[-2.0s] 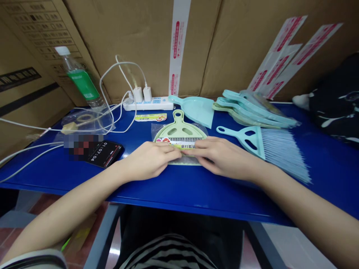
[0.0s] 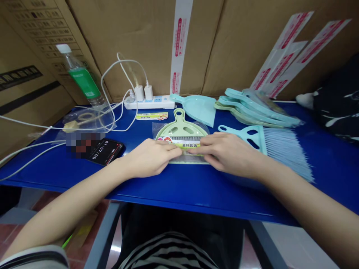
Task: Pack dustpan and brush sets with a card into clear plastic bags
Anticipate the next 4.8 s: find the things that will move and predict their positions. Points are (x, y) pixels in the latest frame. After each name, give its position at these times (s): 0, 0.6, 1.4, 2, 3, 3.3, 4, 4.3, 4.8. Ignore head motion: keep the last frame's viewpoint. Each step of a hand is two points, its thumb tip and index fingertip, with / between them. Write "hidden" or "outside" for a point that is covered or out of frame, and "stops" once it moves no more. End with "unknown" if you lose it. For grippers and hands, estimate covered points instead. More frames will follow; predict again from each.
left hand: (165, 156)/(175, 160) (157, 151)/(164, 155) (160, 155)/(170, 159) (150, 149)/(156, 155) (162, 151)/(169, 155) (164, 157)/(174, 160) (147, 146)/(151, 156) (150, 145)/(154, 153) (155, 151)/(160, 151)
right hand: (204, 151)/(187, 155) (206, 150)/(199, 158) (200, 151)/(181, 154) (214, 149)/(198, 158) (206, 148)/(197, 156) (202, 151)/(182, 155) (219, 145)/(207, 156) (217, 145)/(214, 156) (208, 148)/(215, 150)

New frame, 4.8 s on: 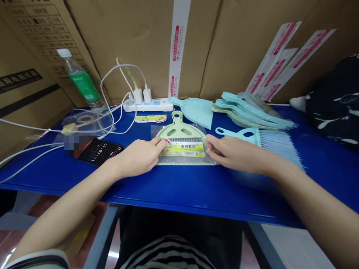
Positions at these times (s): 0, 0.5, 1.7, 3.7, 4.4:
bagged green dustpan and brush set: (181, 141) (181, 139) (197, 139) (259, 101) (257, 98)
left hand: (154, 153)/(159, 153) (154, 153)/(159, 154) (161, 149)/(164, 148) (162, 154)/(163, 154) (162, 153)/(163, 154)
right hand: (206, 150)/(213, 152) (209, 142)/(215, 142) (208, 122)/(198, 119) (273, 101)/(275, 102) (252, 104)/(245, 102)

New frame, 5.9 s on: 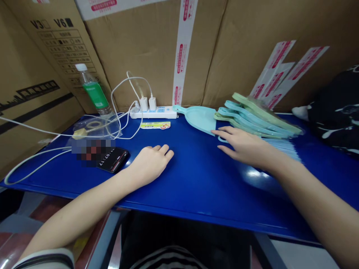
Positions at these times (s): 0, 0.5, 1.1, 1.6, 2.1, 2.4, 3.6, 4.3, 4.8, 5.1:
light blue hand brush: (268, 147) (268, 147) (268, 147) (268, 147) (268, 147) (268, 147) (257, 149) (249, 151) (237, 154) (233, 156)
left hand: (163, 160)/(164, 159) (143, 149)/(146, 151) (130, 145)/(133, 143) (131, 146)/(134, 145) (131, 146)/(132, 145) (132, 148)/(133, 146) (121, 140)/(121, 140) (138, 141)/(140, 138) (152, 152)/(156, 151) (155, 155)/(160, 154)
right hand: (218, 143)/(207, 134) (219, 142)/(203, 137) (216, 143)/(201, 140) (217, 142)/(202, 139) (217, 143)/(203, 139) (217, 143)/(202, 140) (217, 143)/(202, 140) (210, 145)/(198, 142) (207, 147)/(197, 145) (204, 146)/(199, 139)

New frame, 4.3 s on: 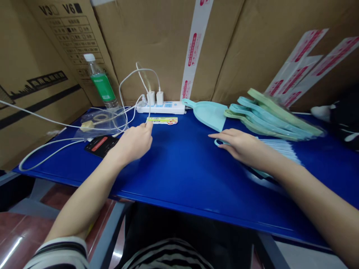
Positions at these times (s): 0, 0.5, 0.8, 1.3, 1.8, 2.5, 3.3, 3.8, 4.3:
light blue dustpan: (209, 114) (209, 114) (209, 114) (209, 114) (212, 116) (213, 118) (193, 129) (182, 135) (181, 135)
light blue hand brush: (267, 149) (254, 152) (250, 154) (249, 154) (250, 154) (250, 154) (250, 154) (250, 154) (255, 155)
left hand: (145, 134)/(146, 132) (158, 146)/(162, 146) (162, 149)/(166, 150) (162, 150)/(165, 151) (161, 150)/(164, 151) (162, 151)/(165, 151) (174, 152)/(185, 144) (174, 153)/(174, 154) (170, 151)/(171, 154)
right hand: (219, 142)/(206, 139) (216, 144)/(205, 141) (213, 142)/(207, 135) (211, 142)/(207, 137) (213, 141)/(207, 139) (227, 131)/(220, 137) (214, 145)/(208, 152) (208, 154)/(199, 159) (219, 145)/(215, 145)

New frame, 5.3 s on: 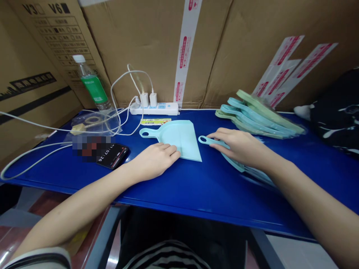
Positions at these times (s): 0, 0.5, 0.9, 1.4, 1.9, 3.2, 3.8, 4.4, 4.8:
light blue dustpan: (178, 137) (182, 140) (182, 140) (183, 140) (194, 150) (214, 159) stops
light blue hand brush: (243, 154) (243, 154) (243, 155) (242, 156) (236, 153) (218, 157) (221, 158) stops
left hand: (170, 157)/(171, 159) (174, 161)/(178, 161) (173, 158)/(175, 159) (171, 155)/(171, 157) (182, 167)/(185, 167) (174, 157)/(179, 155) (170, 153)/(178, 148) (170, 152)/(174, 152) (171, 153)/(171, 155)
right hand: (210, 142)/(204, 140) (208, 143)/(203, 140) (213, 145)/(209, 144) (214, 145)/(211, 142) (207, 141)/(206, 142) (194, 151)/(193, 152) (201, 151)/(191, 138) (195, 152)/(185, 138) (196, 151)/(186, 137)

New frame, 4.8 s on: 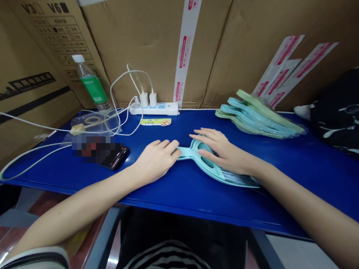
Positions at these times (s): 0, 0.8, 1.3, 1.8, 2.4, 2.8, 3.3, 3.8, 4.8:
light blue dustpan: (215, 162) (215, 163) (215, 164) (211, 167) (212, 168) (212, 168) (212, 168) (212, 168) (209, 169)
light blue hand brush: (220, 161) (218, 161) (218, 162) (212, 164) (213, 166) (213, 166) (213, 166) (213, 166) (209, 165)
left hand: (171, 154)/(172, 155) (172, 153)/(169, 157) (173, 153)/(180, 148) (182, 159)/(176, 151) (181, 154)/(183, 157) (182, 153)/(184, 157) (182, 153)/(183, 155) (185, 157)/(183, 155) (174, 152)/(180, 155)
right hand: (197, 151)/(186, 137) (196, 154)/(187, 135) (195, 155)/(187, 136) (190, 154)/(184, 137) (189, 158)/(181, 138) stops

